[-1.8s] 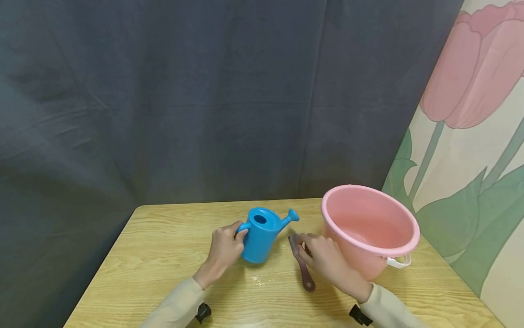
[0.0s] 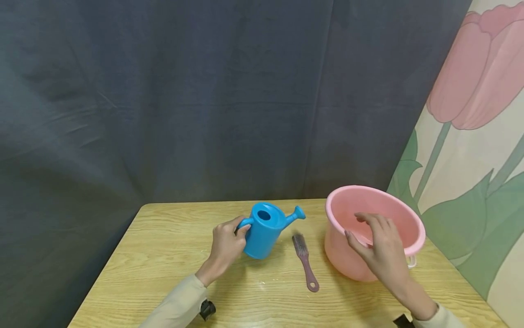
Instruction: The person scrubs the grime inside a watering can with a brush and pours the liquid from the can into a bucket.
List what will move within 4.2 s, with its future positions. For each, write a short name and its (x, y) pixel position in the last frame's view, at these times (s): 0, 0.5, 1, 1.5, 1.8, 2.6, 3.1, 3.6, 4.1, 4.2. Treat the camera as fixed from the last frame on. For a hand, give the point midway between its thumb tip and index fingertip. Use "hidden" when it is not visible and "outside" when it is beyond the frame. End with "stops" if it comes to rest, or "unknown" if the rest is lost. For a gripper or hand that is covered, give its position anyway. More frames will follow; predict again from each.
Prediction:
blue plastic watering can: (264, 231) (264, 231) (265, 226) (267, 222) (271, 219) (279, 208) (291, 203) (308, 198) (315, 192) hidden
left hand: (255, 225) (255, 224) (256, 220) (258, 217) (261, 216) (269, 205) (281, 199) (298, 194) (306, 197) unknown
right hand: (358, 225) (377, 227) (391, 227) (394, 235) (395, 235) (395, 232) (397, 236) stops

